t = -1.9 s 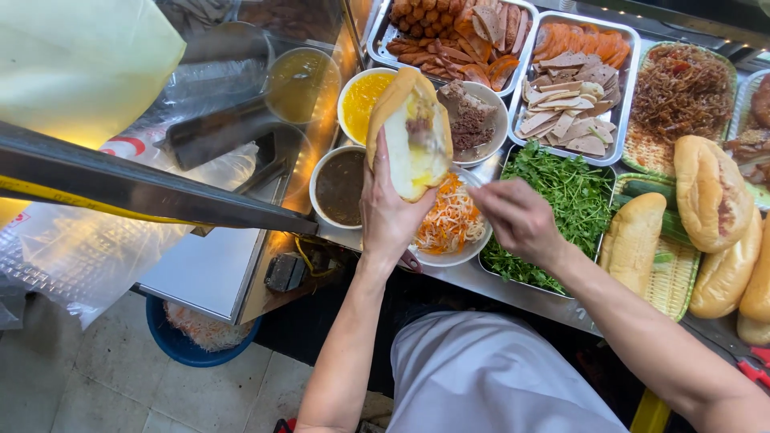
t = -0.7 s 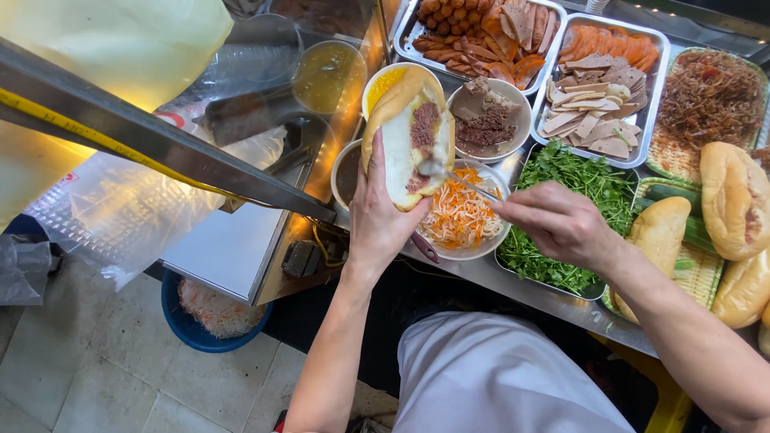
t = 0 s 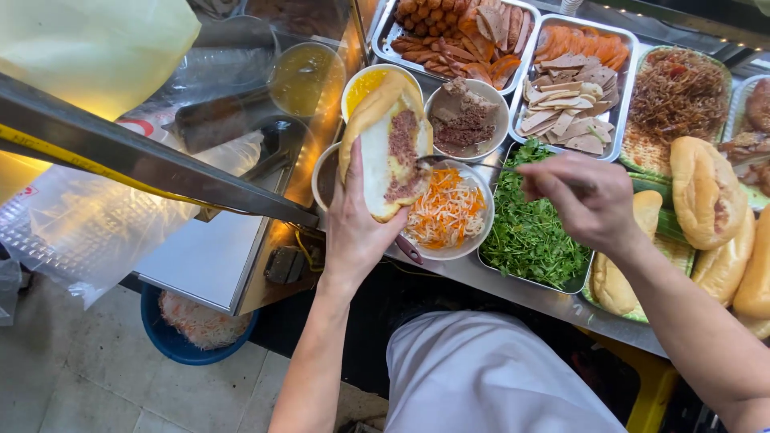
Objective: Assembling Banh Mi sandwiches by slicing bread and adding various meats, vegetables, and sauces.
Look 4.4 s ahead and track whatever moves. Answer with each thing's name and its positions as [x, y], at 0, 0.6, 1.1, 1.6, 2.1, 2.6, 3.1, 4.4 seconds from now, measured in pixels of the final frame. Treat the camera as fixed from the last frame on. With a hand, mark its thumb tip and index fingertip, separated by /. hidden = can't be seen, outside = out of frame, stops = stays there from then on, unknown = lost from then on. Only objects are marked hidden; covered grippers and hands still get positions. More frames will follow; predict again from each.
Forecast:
split-open baguette sandwich: [386, 144] [411, 153] [444, 154] [723, 292] outside outside outside outside
metal pâté spoon: [469, 165] [483, 114] [481, 131] [480, 144] stops
left hand: [407, 211]/[351, 136] [420, 219]/[376, 145] [443, 222]/[405, 153] [680, 350]/[678, 266] outside outside outside outside
right hand: [528, 184]/[515, 180] [521, 120]/[512, 117] [496, 165]/[504, 143] outside outside outside outside outside

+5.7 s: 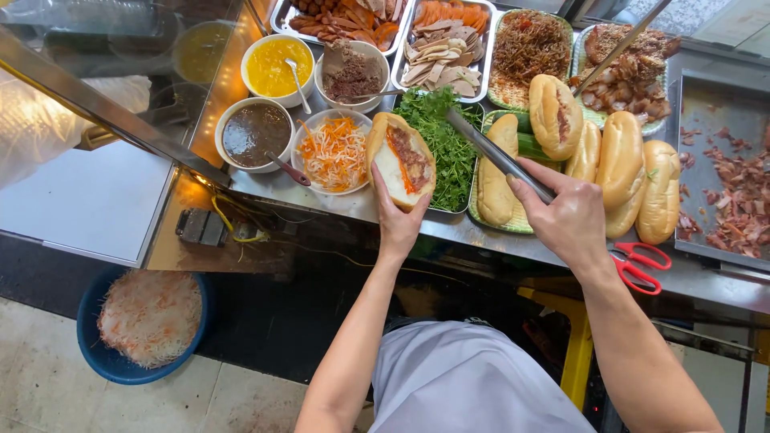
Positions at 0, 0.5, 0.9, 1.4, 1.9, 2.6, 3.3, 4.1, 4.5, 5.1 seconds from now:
split-open baguette sandwich: [401, 160] [423, 147] [413, 157] [415, 149] [453, 162] [480, 165] [474, 168] [425, 134] [411, 127] [381, 92]
metal tongs: [499, 156] [477, 176] [469, 179] [512, 192] [591, 210] [600, 203] [578, 218] [500, 106] [505, 58] [458, 33]
bunch of cilantro: [438, 103] [430, 154] [417, 146] [419, 147] [456, 159] [485, 164] [478, 166] [432, 129] [417, 122] [392, 96]
cucumber strip: hidden hidden hidden hidden [532, 182] [539, 161] [479, 168] hidden hidden hidden
cucumber strip: hidden hidden hidden hidden hidden [541, 192] [530, 187] [422, 155] [406, 151] [386, 124]
pale pork roll slice: hidden hidden hidden hidden hidden hidden hidden hidden [459, 44] [380, 68]
left hand: [430, 195]/[373, 162] [455, 192]/[386, 161] [450, 201]/[377, 173] [448, 194]/[377, 163] [476, 209]/[415, 166] [501, 215]/[446, 168] [493, 218]/[438, 171] [451, 177]/[388, 137] [435, 167]/[376, 126] [400, 139]/[348, 88]
right hand: [511, 183]/[521, 160] [497, 205]/[502, 177] [488, 213]/[491, 183] [543, 223]/[547, 190] [600, 220]/[605, 200] [628, 231]/[625, 212] [591, 238]/[595, 219] [499, 110]/[498, 90] [526, 72]/[525, 56] [470, 54]/[471, 38]

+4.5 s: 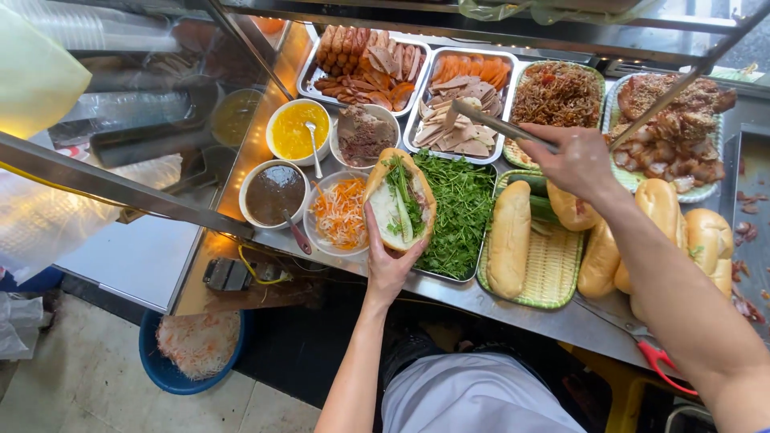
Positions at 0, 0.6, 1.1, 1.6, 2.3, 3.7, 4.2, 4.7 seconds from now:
split-open baguette sandwich: [399, 200] [370, 166] [326, 164] [331, 143] [313, 143] [273, 143] [249, 141] [306, 127]
metal tongs: [503, 127] [449, 104] [415, 87] [395, 110] [401, 55] [411, 115] [339, 81] [390, 137]
bunch of cilantro: [405, 195] [381, 171] [339, 174] [343, 145] [327, 156] hidden hidden hidden
cucumber strip: [403, 214] [383, 189] [346, 190] [352, 162] [337, 162] hidden hidden hidden
pale pork roll slice: [452, 115] [369, 144] [321, 144] [319, 123] [300, 123] [257, 122] [236, 122] [298, 101]
orange-edged ham slice: hidden hidden [388, 89] [330, 95] [322, 136] [282, 136] [257, 136] [323, 121]
pinkish meat slice: hidden hidden hidden hidden [373, 41] [288, 165] [260, 162] [317, 154]
left hand: [423, 240]/[365, 198] [386, 214]/[340, 161] [350, 210]/[296, 167] [364, 175]/[300, 150] [347, 172]/[285, 152] [311, 180]/[240, 159] [283, 176]/[221, 151] [345, 174]/[273, 135]
right hand: [522, 145]/[523, 127] [460, 129]/[464, 110] [433, 102]/[427, 81] [412, 122]/[417, 112] [411, 72]/[412, 55] [421, 133]/[428, 114] [350, 97]/[359, 87] [410, 186]/[427, 149]

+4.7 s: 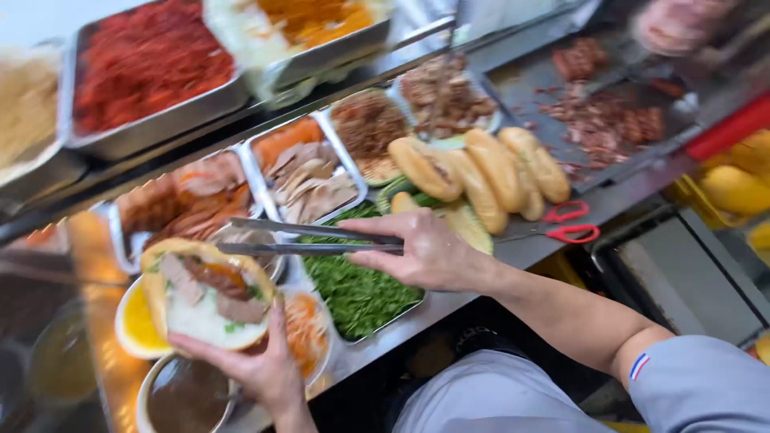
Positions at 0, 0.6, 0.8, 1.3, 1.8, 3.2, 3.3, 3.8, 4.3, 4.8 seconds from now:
split-open baguette sandwich: [209, 295] [570, 139] [587, 131] [585, 117] [562, 112] [490, 143] [495, 141] [488, 151] [496, 139] [422, 272]
metal tongs: [313, 238] [617, 116] [639, 109] [651, 107] [655, 102] [577, 97] [570, 119] [539, 109] [587, 141] [500, 178]
pale pork roll slice: [182, 278] [564, 119] [580, 109] hidden hidden hidden hidden hidden hidden hidden
orange-edged ham slice: [223, 275] [581, 132] [597, 122] hidden hidden hidden hidden hidden hidden hidden
pinkish meat slice: [242, 309] [581, 162] [596, 146] [597, 135] [576, 134] hidden hidden hidden hidden hidden
clump of shaved grilled meat: hidden [606, 98] [612, 85] [606, 85] [558, 115] [490, 148] [497, 151] hidden hidden hidden
roast pork piece: hidden hidden hidden hidden hidden [513, 94] [504, 122] [483, 142] hidden hidden
roast pork piece: hidden hidden hidden hidden hidden hidden hidden [499, 105] [522, 148] [448, 277]
left hand: [284, 303]/[179, 332] [604, 176]/[534, 146] [618, 161]/[553, 133] [619, 150]/[552, 125] [595, 143]/[527, 120] [532, 169]/[463, 158] [537, 169]/[465, 157] [529, 175]/[457, 167] [542, 161]/[468, 157] [478, 272]/[394, 310]
right hand: [365, 262]/[351, 223] [630, 133]/[631, 117] [653, 122]/[648, 112] [676, 130]/[674, 101] [679, 124]/[676, 97] [610, 106]/[591, 95] [605, 125]/[587, 111] [559, 118]/[550, 103] [622, 151]/[603, 129] [536, 191]/[516, 166]

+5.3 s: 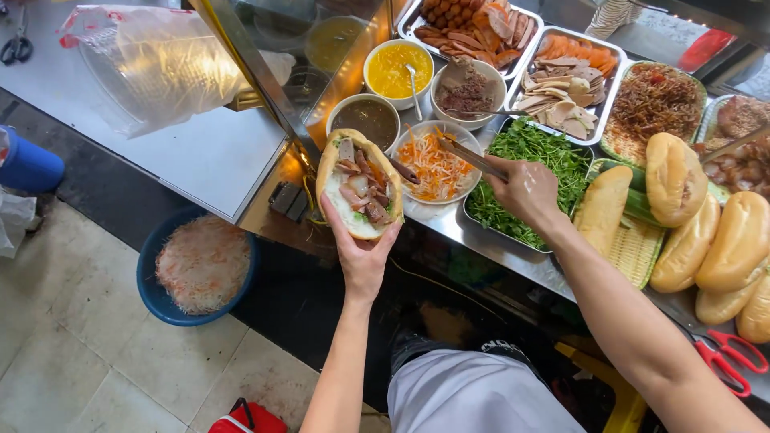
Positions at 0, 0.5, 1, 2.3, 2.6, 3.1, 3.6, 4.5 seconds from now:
split-open baguette sandwich: [359, 184] [386, 161] [418, 158] [473, 158] [529, 156] [469, 140] [393, 91] [380, 64]
metal tongs: [475, 160] [493, 162] [474, 166] [545, 191] [561, 121] [502, 76] [430, 23] outside
roast pork piece: [374, 210] [400, 186] [434, 186] hidden hidden hidden hidden hidden
bunch of pickled carrot and daikon: [440, 147] [439, 123] [423, 135] [476, 161] [525, 157] [476, 136] [397, 92] [386, 66]
left hand: [397, 227]/[323, 192] [418, 202]/[352, 162] [455, 204]/[379, 166] [512, 207]/[430, 161] [569, 214]/[477, 154] [454, 144]/[430, 129] [354, 75]/[389, 70] [339, 45]/[374, 46]
right hand: [485, 175]/[487, 159] [510, 190]/[514, 164] [499, 206]/[503, 171] [579, 228]/[577, 188] [575, 159]/[553, 153] [518, 121]/[488, 118] [438, 70]/[438, 58] outside

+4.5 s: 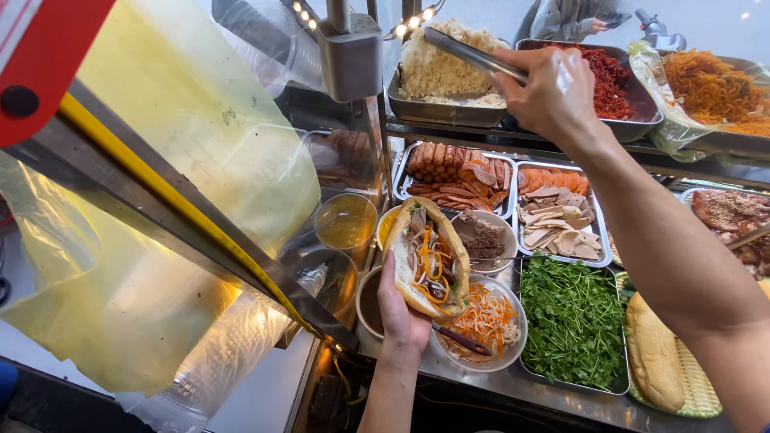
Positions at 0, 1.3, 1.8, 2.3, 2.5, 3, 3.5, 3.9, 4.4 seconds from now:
split-open baguette sandwich: [427, 259] [448, 249] [422, 209] [422, 226] [433, 220] [471, 262] [496, 312] [505, 350] [443, 393]
metal tongs: [478, 58] [523, 241] [546, 141] [502, 77] [531, 83] [549, 251] [597, 362] [671, 425] [602, 352]
tuft of pork floss: [431, 42] [450, 246] [422, 204] [425, 222] [438, 217] [478, 267] [497, 305] [508, 349] [449, 401]
tuft of pork floss: hidden hidden hidden [444, 73] [461, 68] [468, 223] [479, 280] [479, 320] [425, 356]
left hand: [388, 255]/[412, 239] [405, 248]/[427, 227] [377, 216]/[407, 189] [380, 224]/[407, 201] [393, 220]/[419, 199] [425, 260]/[449, 237] [455, 331]/[467, 293] [468, 382]/[472, 330] outside/[422, 384]
right hand: [499, 77]/[497, 61] [556, 275]/[553, 239] [570, 171]/[568, 141] [520, 89]/[522, 72] [553, 105]/[556, 83] [579, 279]/[580, 247] [623, 392]/[614, 352] outside/[664, 397] [614, 376]/[628, 363]

